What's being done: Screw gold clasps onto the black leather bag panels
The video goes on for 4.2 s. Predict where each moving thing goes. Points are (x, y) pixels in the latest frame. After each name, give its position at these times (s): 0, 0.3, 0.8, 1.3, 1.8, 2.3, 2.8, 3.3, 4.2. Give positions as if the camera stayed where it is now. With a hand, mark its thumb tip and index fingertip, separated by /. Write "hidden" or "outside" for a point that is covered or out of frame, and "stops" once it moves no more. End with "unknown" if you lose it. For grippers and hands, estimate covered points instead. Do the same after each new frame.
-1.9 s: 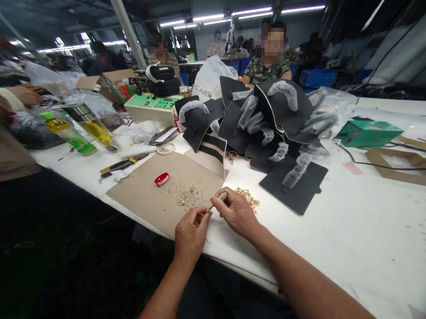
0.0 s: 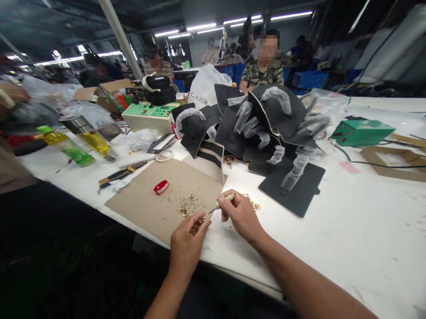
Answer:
small screwdriver with pale handle: (222, 203) (214, 211) (213, 213) (216, 207) (259, 176) (253, 180) (227, 184) (158, 185) (167, 177)
gold clasp: (202, 220) (201, 221) (203, 221) (204, 218) (195, 208) hidden hidden hidden hidden
left hand: (209, 220)/(206, 215) (207, 221)/(206, 215) (206, 222)/(208, 214) (206, 219)/(206, 215) (200, 210)/(193, 202) (245, 212)/(244, 200) (236, 203)/(239, 203) (194, 224)/(200, 222) (182, 225)/(187, 217)
right hand: (219, 198)/(220, 205) (211, 208)/(213, 213) (209, 212)/(210, 216) (212, 202)/(216, 210) (259, 168)/(254, 175) (253, 171)/(249, 180) (225, 177)/(225, 184) (152, 185)/(152, 185) (164, 174)/(163, 179)

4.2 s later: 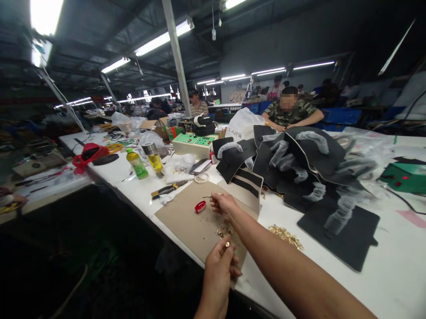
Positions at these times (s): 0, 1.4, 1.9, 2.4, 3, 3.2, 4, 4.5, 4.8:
small screwdriver with pale handle: (213, 197) (270, 231) (271, 237) (271, 238) (286, 230) (297, 222) (291, 225) (277, 235) (276, 236)
gold clasp: (228, 245) (247, 244) (253, 247) (255, 247) (237, 233) hidden hidden hidden hidden
gold clasp: hidden hidden hidden hidden (285, 257) (285, 257) (272, 242) (265, 245) (264, 245)
left hand: (235, 243)/(231, 238) (250, 245)/(246, 244) (256, 249)/(253, 248) (258, 250)/(256, 249) (237, 238)/(236, 236) (233, 234)/(228, 222) (270, 246)/(269, 246) (266, 247)/(263, 248) (265, 248)/(263, 248)
right hand: (211, 194)/(210, 198) (269, 227)/(267, 228) (269, 232)/(270, 238) (268, 234)/(269, 239) (285, 222)/(284, 229) (297, 215)/(296, 220) (291, 218)/(289, 224) (274, 232)/(274, 237) (273, 234)/(273, 238)

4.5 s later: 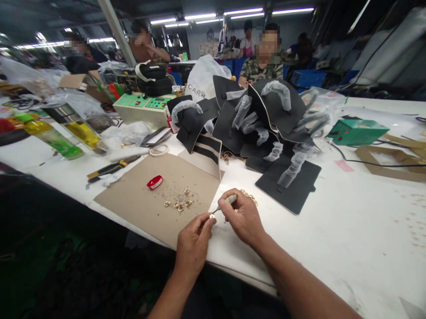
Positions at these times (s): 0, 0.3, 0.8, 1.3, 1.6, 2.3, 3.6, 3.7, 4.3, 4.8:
small screwdriver with pale handle: (224, 204) (223, 206) (223, 207) (241, 193) (244, 188) (230, 198) stops
gold clasp: (212, 216) (211, 216) (212, 219) (183, 208) hidden hidden hidden hidden hidden hidden
gold clasp: hidden hidden hidden (230, 204) (230, 204) (216, 211) stops
left hand: (214, 218)/(214, 217) (213, 218)/(214, 218) (214, 222)/(217, 218) (187, 207)/(185, 197) (222, 207)/(220, 200) (218, 212)/(214, 210) (217, 214)/(215, 213) stops
right hand: (221, 202)/(221, 206) (220, 204)/(220, 208) (220, 205)/(221, 210) (238, 185)/(238, 192) (244, 181)/(242, 186) (227, 191)/(228, 198) (223, 196)/(226, 202) stops

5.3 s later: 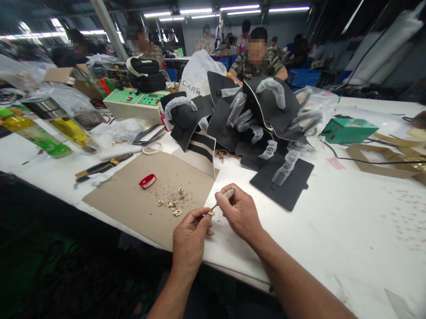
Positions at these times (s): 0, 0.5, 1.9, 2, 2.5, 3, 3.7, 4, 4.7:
small screwdriver with pale handle: (222, 199) (222, 199) (226, 196) (227, 195) (228, 196) (239, 187) (238, 186) (235, 188) (218, 202)
gold clasp: hidden hidden hidden hidden hidden hidden hidden (218, 210) (205, 215)
left hand: (211, 214)/(209, 211) (212, 214)/(210, 210) (210, 210)/(206, 206) (209, 210)/(206, 206) (215, 210)/(210, 208) (174, 197)/(165, 186) (227, 210)/(227, 210) (218, 213)/(218, 208) (206, 217)/(204, 213)
right hand: (217, 194)/(221, 201) (217, 196)/(220, 202) (223, 188)/(224, 197) (224, 188)/(225, 196) (225, 188)/(227, 197) (238, 176)/(237, 186) (236, 176)/(235, 185) (234, 179)/(233, 187) (213, 197)/(216, 204)

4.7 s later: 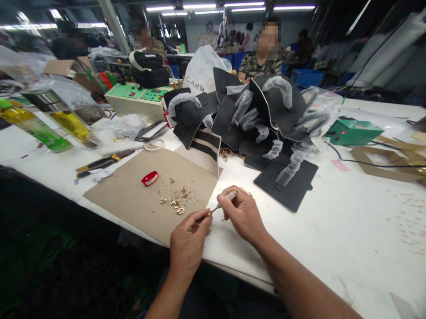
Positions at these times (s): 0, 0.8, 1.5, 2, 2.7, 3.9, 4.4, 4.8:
small screwdriver with pale handle: (224, 201) (244, 186) (249, 185) (234, 196) (225, 203) (253, 183) (251, 182) (247, 184)
gold clasp: (210, 214) (189, 203) hidden hidden hidden hidden hidden hidden
left hand: (211, 216)/(209, 212) (190, 206)/(189, 200) (237, 209)/(236, 206) (213, 212)/(210, 207) (212, 216)/(209, 213) (213, 207)/(209, 199) (238, 206)/(237, 204) (235, 205)/(235, 206)
right hand: (219, 196)/(221, 203) (244, 179)/(243, 186) (250, 175)/(248, 184) (232, 189)/(232, 197) (221, 197)/(223, 204) (256, 173)/(251, 183) (254, 172)/(250, 181) (248, 176)/(246, 183)

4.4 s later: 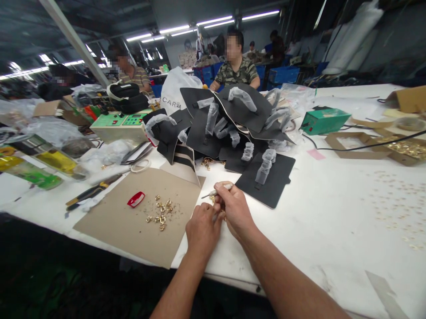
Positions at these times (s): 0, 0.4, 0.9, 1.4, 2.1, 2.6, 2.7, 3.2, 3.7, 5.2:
small screwdriver with pale handle: (216, 191) (215, 193) (198, 208) (195, 210) (200, 202) (200, 208) (199, 208) (200, 210) (200, 203) (134, 199)
gold clasp: hidden (213, 210) (191, 218) (188, 218) (188, 220) (190, 220) (190, 220) (194, 224) (186, 225) hidden
left hand: (218, 213)/(218, 211) (212, 214)/(214, 215) (191, 219)/(192, 219) (188, 222)/(191, 221) (190, 221)/(191, 221) (191, 222)/(192, 221) (191, 222)/(192, 221) (195, 225)/(197, 225) (186, 228)/(192, 226) (159, 241)/(166, 238)
right hand: (215, 182)/(218, 190) (213, 186)/(216, 192) (190, 213)/(190, 206) (188, 217)/(189, 208) (195, 203)/(197, 201) (194, 204)/(198, 210) (193, 204)/(197, 211) (196, 209)/(201, 217) (195, 203)/(199, 200) (133, 201)/(132, 200)

